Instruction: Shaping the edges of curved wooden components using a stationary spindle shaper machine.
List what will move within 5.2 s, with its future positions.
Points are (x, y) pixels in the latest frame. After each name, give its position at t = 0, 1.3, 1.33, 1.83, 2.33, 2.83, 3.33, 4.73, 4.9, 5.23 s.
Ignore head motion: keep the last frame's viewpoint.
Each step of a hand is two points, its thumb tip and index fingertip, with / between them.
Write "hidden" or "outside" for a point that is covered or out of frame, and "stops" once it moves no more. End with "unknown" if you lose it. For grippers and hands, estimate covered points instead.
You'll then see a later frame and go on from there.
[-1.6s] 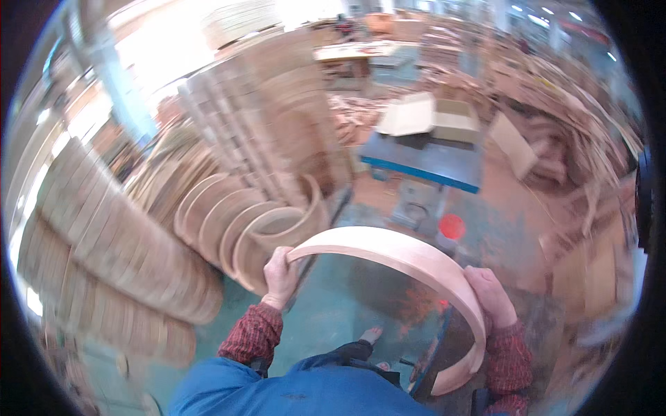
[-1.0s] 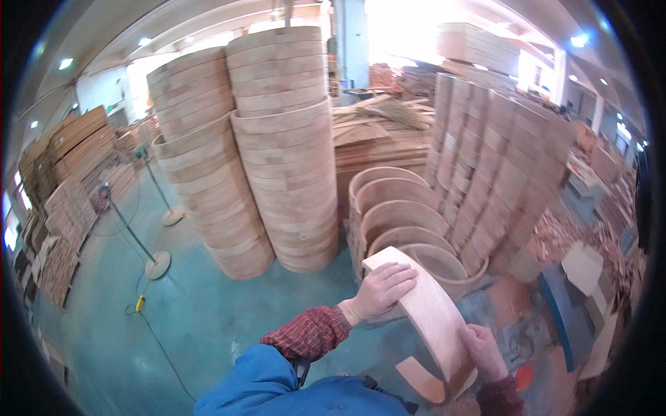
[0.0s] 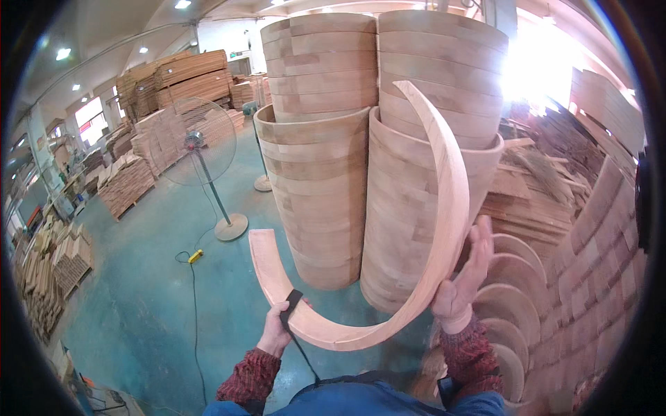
curved wooden band: (401, 320) (266, 142) (267, 139) (285, 122) (282, 120) (282, 122) (291, 133) (296, 131) (300, 134) (304, 131)
left hand: (286, 303)/(299, 296) (214, 137)/(229, 138) (215, 132)/(229, 133) (244, 108)/(253, 108) (249, 110)/(255, 107) (248, 114)/(256, 111) (247, 118)/(255, 115) (251, 118)/(263, 118) (253, 119)/(265, 121) (255, 121)/(268, 122)
right hand: (452, 285)/(472, 236) (295, 103)/(306, 107) (300, 101)/(309, 105) (328, 94)/(330, 102) (338, 90)/(339, 101) (338, 92)/(341, 100) (371, 98)/(375, 97) (381, 124)/(387, 124) (384, 134)/(390, 134) (389, 135)/(394, 135)

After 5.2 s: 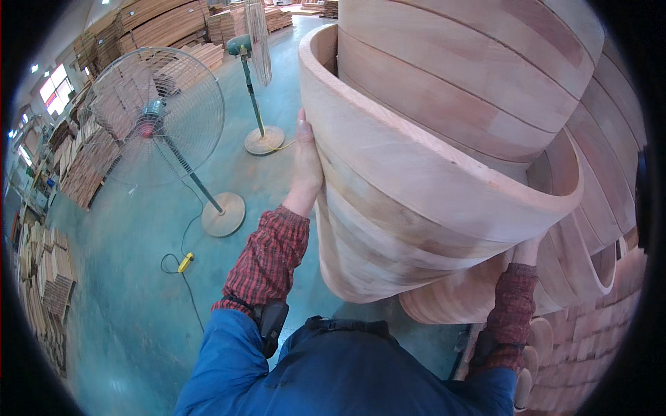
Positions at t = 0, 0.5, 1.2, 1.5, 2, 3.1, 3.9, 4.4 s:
curved wooden band: (416, 158) (458, 167) (494, 341) (480, 384) outside hidden (606, 340) (603, 342)
left hand: (297, 124)/(320, 114) (311, 121)/(321, 102) (352, 114)/(379, 90) (385, 122)/(407, 102) (364, 67)/(359, 30) unknown
right hand: (545, 207)/(540, 196) (552, 224)/(549, 212) (582, 364)/(604, 341) (560, 402)/(576, 376) unknown

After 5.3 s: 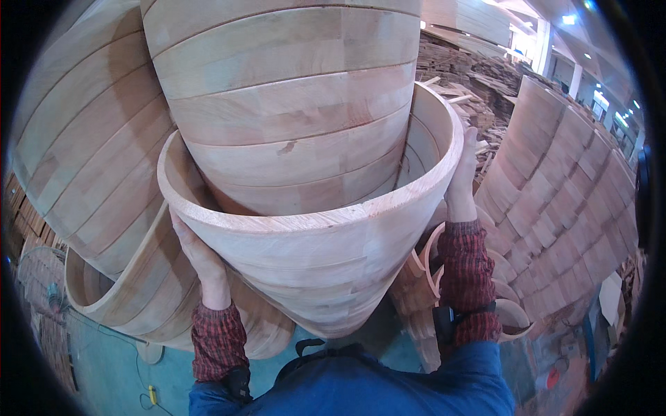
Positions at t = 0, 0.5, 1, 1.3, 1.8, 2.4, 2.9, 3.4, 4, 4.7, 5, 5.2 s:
curved wooden band: (317, 231) (321, 226) (324, 225) (325, 224) (317, 232) (369, 210) stops
curved wooden band: (468, 233) (468, 233) (468, 233) (468, 233) (468, 233) (468, 233) (468, 233) (468, 233) (468, 233) (467, 226) (468, 223) (478, 223)
left hand: (170, 222)/(174, 193) (171, 221)/(176, 193) (170, 221)/(177, 194) (171, 222)/(179, 195) (176, 225)/(180, 197) (211, 273)/(211, 258) (328, 362)/(332, 360) (330, 375)/(332, 379) (389, 354)/(387, 358) (423, 287)/(418, 292) (413, 287)/(410, 286) (415, 288)/(412, 288)
right hand: (477, 128)/(449, 113) (471, 126)/(441, 117) (470, 124)/(438, 117) (469, 124)/(438, 117) (473, 128)/(442, 118) (439, 199)/(429, 194) (435, 333)/(432, 329) (382, 401)/(378, 399) (426, 399)/(421, 397) (433, 413)/(428, 412) (446, 397)/(441, 397) (445, 398)/(439, 398)

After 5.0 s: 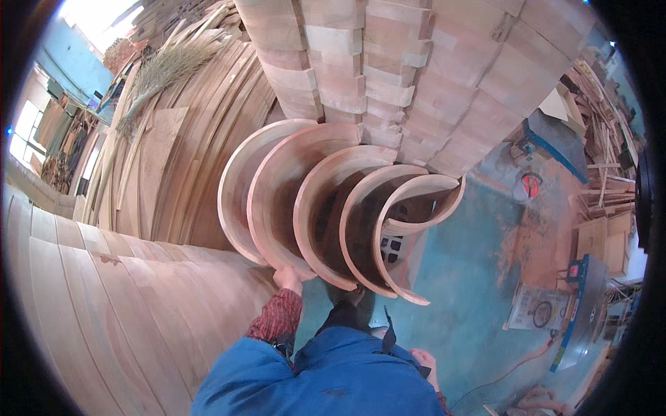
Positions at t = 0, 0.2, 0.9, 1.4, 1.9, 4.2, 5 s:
curved wooden band: (262, 179) (267, 178) (517, 260) (570, 392) hidden (574, 345) (579, 342)
left hand: (288, 266)/(287, 265) (286, 274)/(286, 273) (377, 335)/(378, 330) (481, 341)/(475, 340) (574, 294)/(557, 310) (587, 282)/(589, 275) (590, 280)/(590, 274)
right hand: (414, 352)/(410, 350) (415, 349)/(411, 347) (512, 334)/(515, 326) (533, 396)/(535, 391) (541, 407)/(540, 408) unknown

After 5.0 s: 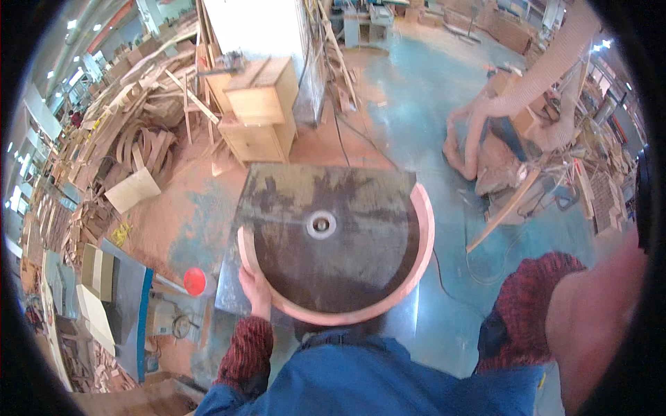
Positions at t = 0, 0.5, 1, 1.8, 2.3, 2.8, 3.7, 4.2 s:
curved wooden band: (359, 314) (349, 316) (344, 316) (369, 301) (338, 312) (346, 316) (367, 314) (366, 314)
left hand: (258, 267)/(251, 261) (256, 265)/(247, 259) (248, 263)/(242, 258) (254, 212)/(247, 205) (253, 255)/(247, 248) (255, 261)/(248, 253) (259, 260)/(255, 260) (258, 260)/(253, 256)

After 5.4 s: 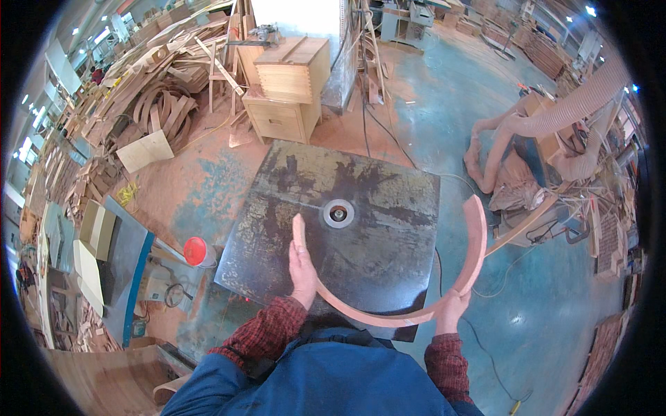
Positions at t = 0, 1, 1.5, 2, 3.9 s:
curved wooden band: (401, 320) (423, 323) (422, 319) (423, 313) (411, 287)
left hand: (302, 249)/(294, 240) (330, 240)/(323, 231) (332, 237)/(325, 227) (333, 232)/(324, 224) (331, 203)/(327, 195)
right hand: (451, 292)/(461, 282) (467, 303)/(485, 293) (469, 299)/(487, 288) (470, 295)/(487, 285) (462, 273)/(482, 264)

